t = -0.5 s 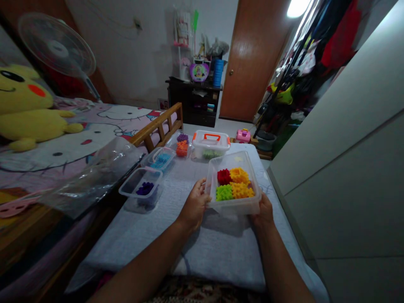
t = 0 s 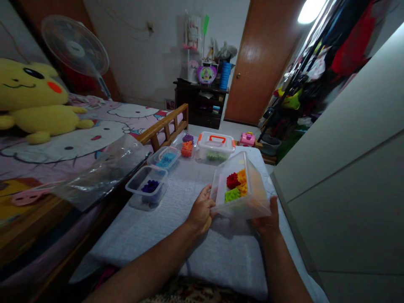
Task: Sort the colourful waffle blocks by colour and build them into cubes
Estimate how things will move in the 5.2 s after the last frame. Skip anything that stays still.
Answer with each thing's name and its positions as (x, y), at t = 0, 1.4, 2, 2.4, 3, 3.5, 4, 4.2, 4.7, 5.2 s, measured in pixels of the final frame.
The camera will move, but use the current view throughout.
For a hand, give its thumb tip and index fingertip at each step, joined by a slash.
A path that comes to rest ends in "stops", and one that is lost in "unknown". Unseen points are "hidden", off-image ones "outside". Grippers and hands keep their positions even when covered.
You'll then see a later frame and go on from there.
clear plastic tub: (240, 189) (230, 188) (267, 187) (277, 186) (250, 181) (239, 177) (263, 163) (260, 155) (252, 148) (253, 145)
batch of yellow, green and red waffle blocks: (237, 187) (215, 193) (218, 196) (221, 199) (215, 199) stops
right hand: (273, 194)/(253, 191) (249, 187)/(241, 179) (286, 190)/(278, 185) (311, 200)/(298, 191) (281, 197)/(252, 182) (263, 206)/(261, 182) (278, 182)/(278, 184) (272, 166)/(271, 167) (267, 156)/(265, 155) (266, 153)/(265, 151)

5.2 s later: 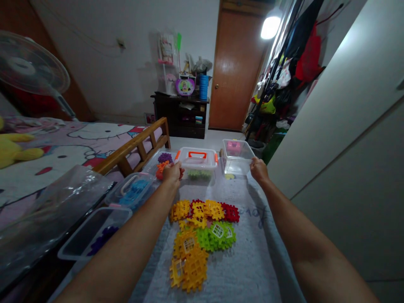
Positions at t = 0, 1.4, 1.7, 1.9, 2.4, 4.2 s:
clear box with orange latches: (198, 170) (198, 170) (198, 170) (200, 170) (201, 168) (207, 187)
clear lid with orange handle: (197, 157) (197, 157) (197, 157) (200, 156) (200, 157) (206, 177)
batch of red and green waffle blocks: (199, 173) (199, 173) (199, 173) (201, 173) (202, 172) (207, 189)
left hand: (181, 163)/(179, 164) (185, 164)/(184, 162) (185, 163)/(181, 161) (185, 162)/(178, 160) (183, 159)/(182, 155) (182, 174)/(183, 178)
right hand: (252, 164)/(251, 161) (248, 156)/(249, 156) (252, 157)/(250, 157) (254, 159)/(252, 155) (221, 156)/(219, 163) (229, 173)/(227, 177)

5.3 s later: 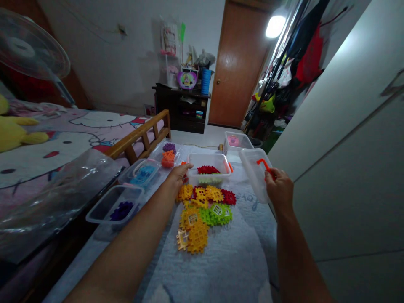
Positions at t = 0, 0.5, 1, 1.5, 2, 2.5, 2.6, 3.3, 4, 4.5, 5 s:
clear box with orange latches: (207, 171) (204, 171) (202, 171) (201, 176) (199, 181) (199, 175) (200, 175) (186, 166) (193, 163) (198, 164) (200, 152)
clear lid with orange handle: (258, 172) (253, 194) (252, 196) stops
batch of red and green waffle blocks: (208, 174) (207, 173) (205, 172) (201, 175) (196, 179) (199, 194) (199, 196) (192, 198) (197, 201) (196, 200) (187, 201)
left hand: (193, 165)/(188, 165) (188, 171)/(183, 166) (181, 175)/(178, 167) unknown
right hand: (267, 172)/(263, 171) (255, 191)/(253, 188) (240, 191)/(241, 187) (191, 217)/(196, 196) (185, 234)/(188, 208) (202, 211)/(208, 195) (200, 211)/(206, 191) (200, 206)/(199, 202) (201, 208)/(201, 209) (179, 219)/(180, 205) (194, 185)/(199, 175)

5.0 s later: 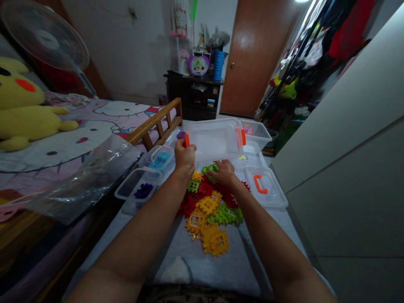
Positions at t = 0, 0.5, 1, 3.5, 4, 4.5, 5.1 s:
clear box with orange latches: (215, 139) (218, 153) hidden (216, 157) stops
clear lid with orange handle: (264, 187) (264, 187) (264, 184) (218, 148) stops
batch of red and green waffle blocks: (201, 187) (204, 189) (210, 186) stops
left hand: (195, 147)/(190, 141) (202, 142)/(198, 146) unknown
right hand: (208, 172)/(212, 163) (212, 187)/(213, 177) (258, 181)/(262, 180) (220, 145)/(216, 146) (239, 148)/(246, 144) (237, 152)/(235, 150) (237, 154)/(235, 149)

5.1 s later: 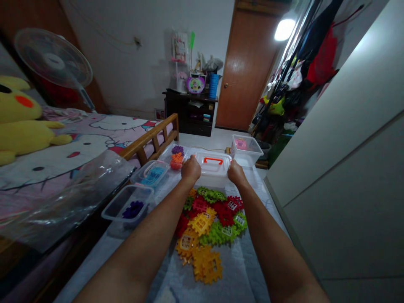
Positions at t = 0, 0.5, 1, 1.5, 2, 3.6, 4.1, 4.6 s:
clear box with orange latches: (213, 171) (212, 170) (214, 156) (221, 149) stops
clear lid with orange handle: (213, 162) (213, 161) (214, 147) (221, 141) stops
clear clamshell container: (176, 158) (176, 158) (176, 158) (176, 158) (176, 158) (193, 166) (204, 166) (220, 186)
stack of orange waffle blocks: (176, 161) (176, 161) (176, 161) (176, 161) (175, 160) (189, 168) (195, 170) (211, 184)
stack of purple waffle blocks: (177, 150) (177, 150) (177, 150) (177, 150) (178, 150) (197, 159) (210, 161) (230, 188)
left hand: (195, 164)/(196, 160) (195, 161)/(191, 156) (197, 155)/(196, 156) (192, 154)/(193, 157) (182, 158)/(184, 162) unknown
right hand: (230, 168)/(228, 163) (228, 167)/(229, 169) (218, 155)/(221, 159) (220, 150)/(222, 152) (220, 149)/(222, 151) (204, 159)/(211, 158) (217, 167)/(222, 168) (239, 192)/(242, 193)

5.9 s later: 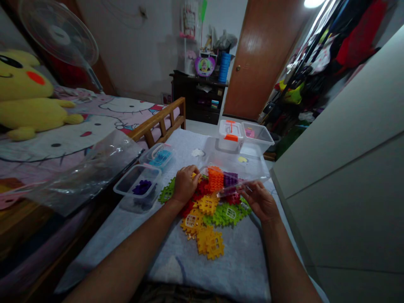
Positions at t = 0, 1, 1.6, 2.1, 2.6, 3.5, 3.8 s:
clear clamshell container: (229, 175) (229, 163) (228, 156) (225, 162) (219, 158) (216, 158) (211, 150)
stack of purple waffle blocks: (230, 181) (226, 188) (226, 185) stops
left hand: (199, 175)/(198, 177) (194, 165)/(192, 168) (197, 160)/(193, 160) (203, 168)/(200, 164) (199, 166)/(201, 166) (200, 164)/(196, 169) (196, 155)/(190, 159)
right hand: (255, 185)/(256, 186) (261, 180)/(261, 181) (258, 181)/(260, 183) (247, 168)/(250, 168) unknown

